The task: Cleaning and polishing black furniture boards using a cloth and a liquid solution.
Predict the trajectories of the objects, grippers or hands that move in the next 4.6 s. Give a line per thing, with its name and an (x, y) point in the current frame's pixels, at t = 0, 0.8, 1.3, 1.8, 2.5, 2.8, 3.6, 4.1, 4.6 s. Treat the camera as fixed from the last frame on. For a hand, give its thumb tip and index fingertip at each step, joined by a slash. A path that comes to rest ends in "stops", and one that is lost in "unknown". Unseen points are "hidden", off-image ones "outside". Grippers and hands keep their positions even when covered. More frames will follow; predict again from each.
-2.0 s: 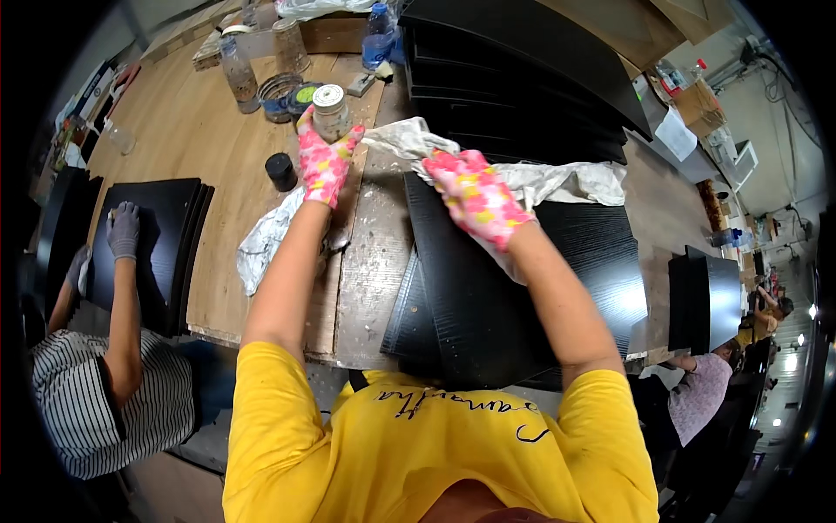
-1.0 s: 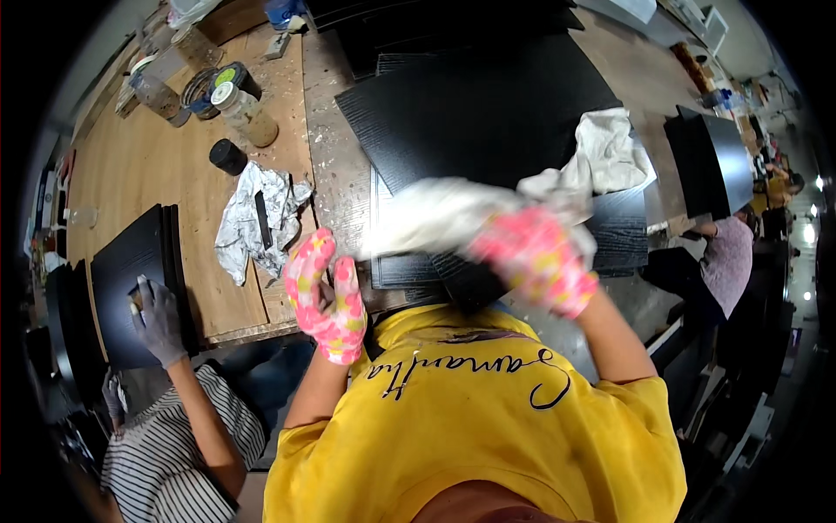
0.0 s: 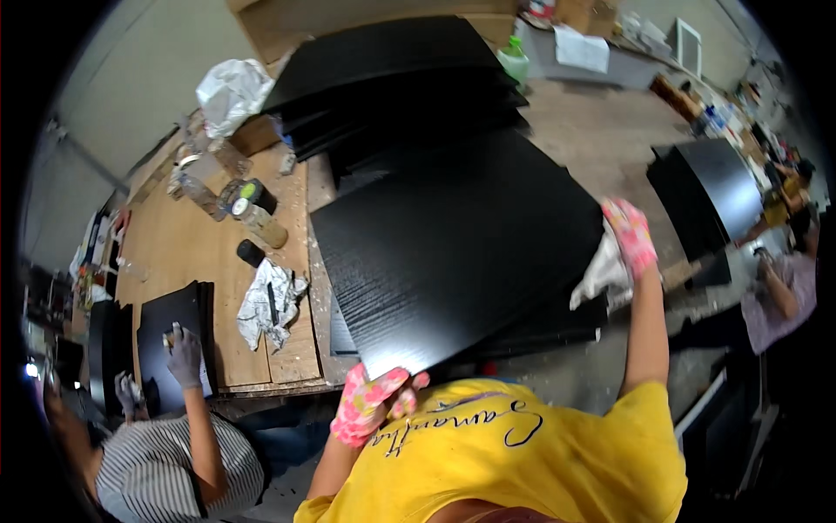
white wiping cloth: (604, 268) (520, 118) (468, 281) (431, 222) (534, 177) (449, 232) (601, 310) (410, 231) (381, 194)
black furniture board: (451, 248) (386, 59) stops
black furniture board: (536, 327) (536, 327) (536, 327) (536, 327) (536, 327) (536, 327) (445, 271) (409, 268) (444, 273)
left hand: (402, 377)/(408, 364) (304, 101)/(282, 77) (364, 108)/(348, 79) (369, 310)/(342, 283) (355, 320)/(340, 290) (347, 320)/(334, 292) (352, 326)/(337, 298) (336, 331)/(326, 305) (337, 329)/(325, 305)
right hand: (607, 206)/(608, 202) (532, 62)/(535, 63) (414, 318)/(393, 298) (357, 236)/(342, 215) (497, 170)/(498, 142) (399, 286)/(379, 260) (576, 257)/(587, 233) (415, 282)/(404, 250) (344, 212)/(341, 190)

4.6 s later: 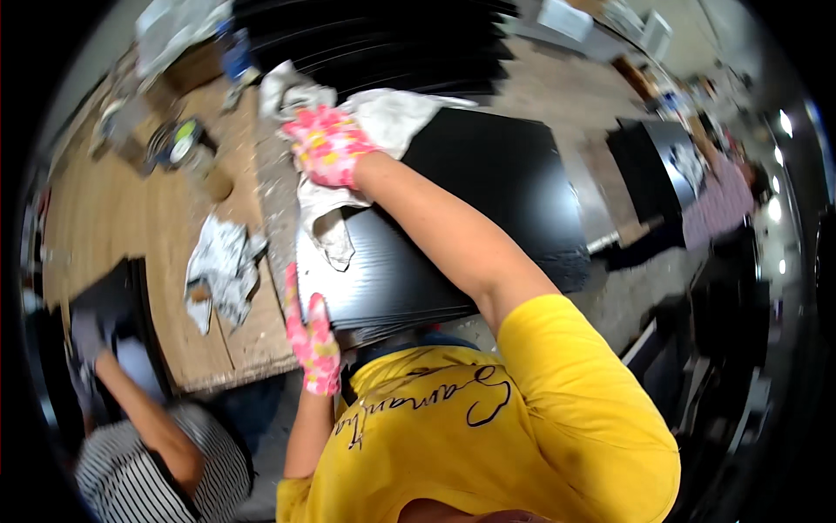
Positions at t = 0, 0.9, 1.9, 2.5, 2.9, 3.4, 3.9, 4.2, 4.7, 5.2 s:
white wiping cloth: (353, 131) (580, 226) (532, 184) (522, 211) (534, 195) (520, 158) (495, 147) (520, 137) (436, 140) (485, 190)
white-capped bottle of solution: (202, 169) (202, 169) (199, 155) (444, 149) (463, 142) (356, 149) (350, 173) (332, 174) (268, 166) (194, 182)
black furniture board: (438, 222) (460, 216) (446, 224) stops
left hand: (316, 295)/(294, 267) (366, 372)/(333, 310) (229, 154)/(196, 161) (420, 179)/(472, 123) (452, 175)/(466, 111) (386, 177)/(335, 126) (382, 199)/(329, 151) (335, 186)/(318, 159) (301, 160)/(249, 152) (216, 169)/(179, 171)
right hand: (309, 152)/(304, 126) (590, 224)/(590, 212) (537, 203)/(531, 173) (520, 166)/(501, 145) (546, 153)/(520, 138) (467, 125)/(475, 128) (432, 140)/(434, 134) (474, 133)/(470, 134) (352, 174)/(332, 150) (447, 232)/(437, 207)

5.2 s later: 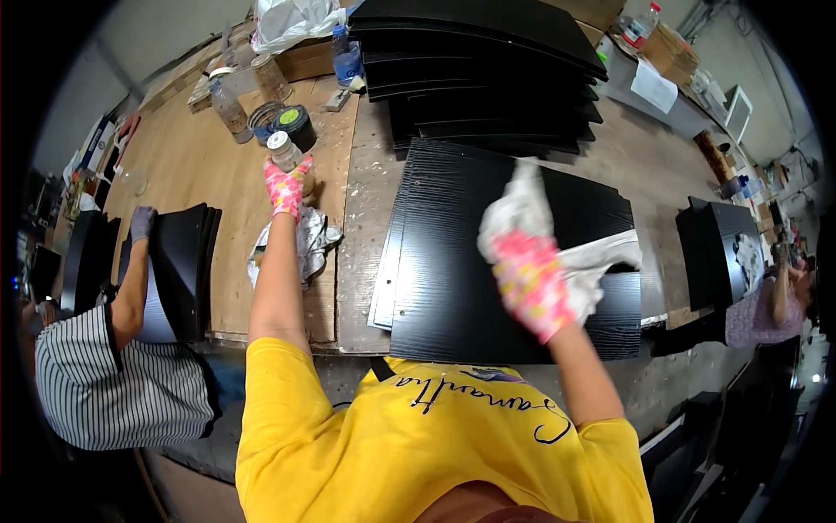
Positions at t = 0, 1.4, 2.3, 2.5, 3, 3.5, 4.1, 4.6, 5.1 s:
white wiping cloth: (549, 242) (639, 319) (635, 243) (493, 216) (536, 167) (516, 176) (487, 190) (570, 231) (532, 278)
black furniture board: (503, 255) (533, 222) (496, 247) (516, 255) (516, 255) (516, 255) (516, 255) (510, 195) (515, 208)
left hand: (311, 158)/(276, 149) (461, 279)/(473, 255) (434, 312)/(390, 244) (438, 313)/(397, 243) (434, 298)/(411, 255) (441, 270)/(409, 225) (455, 290)/(384, 228) (384, 386)/(339, 371) (421, 351)/(382, 323)
right hand: (506, 273)/(502, 247) (676, 242)/(676, 223) (590, 226)/(597, 202) (406, 249)/(380, 227) (468, 171)/(463, 146) (577, 151)/(579, 131) (424, 208)/(404, 179) (553, 268)/(549, 238) (482, 312)/(458, 297)

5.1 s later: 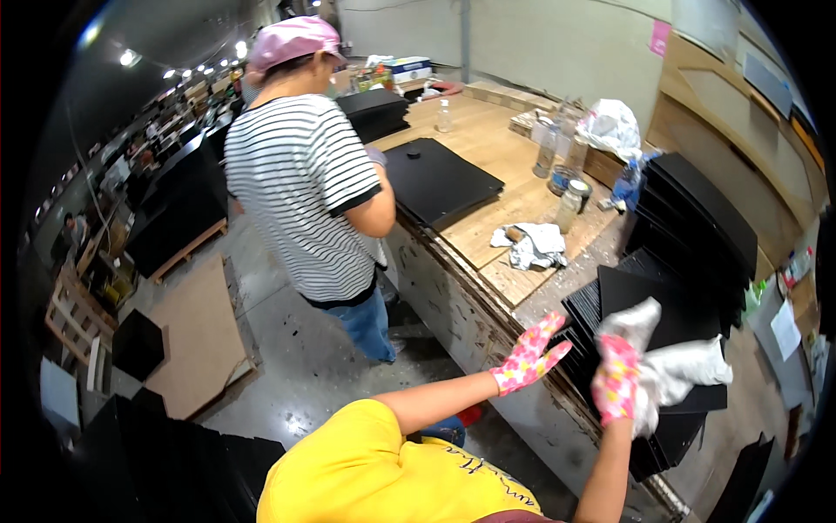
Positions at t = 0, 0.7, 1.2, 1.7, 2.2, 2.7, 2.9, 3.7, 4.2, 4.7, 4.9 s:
white wiping cloth: (653, 363) (725, 431) (679, 483) (684, 489) (730, 360) (655, 349) (673, 320) (726, 375) (689, 298) (652, 306) (669, 304)
black furniture board: (660, 340) (651, 384) (639, 392) (649, 355) (704, 228) stops
left hand: (566, 349)/(557, 318) (594, 411)/(621, 381) (591, 383)/(570, 378) (604, 336)/(592, 336) (645, 157)/(643, 174) (596, 312)/(601, 286) (591, 323)/(597, 295) (599, 322)/(601, 289) (591, 320)/(596, 289) stops
right hand: (609, 367)/(606, 344) (729, 389)/(734, 385) (723, 420)/(722, 418) (730, 443)/(726, 446) (772, 309)/(768, 316) (603, 358)/(609, 332) (647, 334)/(649, 319) (711, 344)/(714, 339) (669, 311)/(671, 293) (618, 316)/(621, 289) (646, 291)/(651, 272)

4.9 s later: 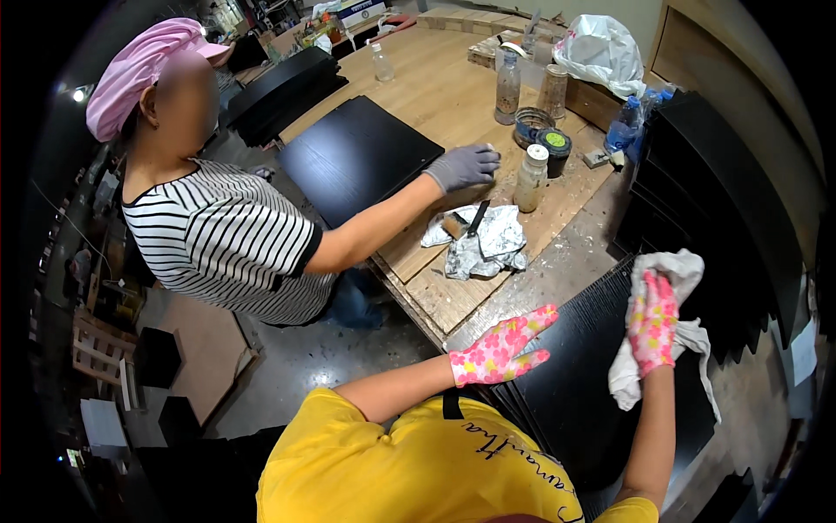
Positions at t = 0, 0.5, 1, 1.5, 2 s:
white wiping cloth: (666, 327) (688, 452) (692, 451) (688, 473) (591, 432)
black furniture board: (607, 379) (607, 379) (609, 403) (598, 400) (603, 397)
left hand: (543, 358)/(555, 316) (547, 362)/(561, 322) (537, 354)/(550, 317) (537, 354)/(548, 310) (511, 304)/(532, 303)
right hand: (639, 302)/(650, 276) (721, 426)/(729, 423) (712, 442)/(732, 435) (695, 448)/(711, 440) (541, 431)/(549, 394)

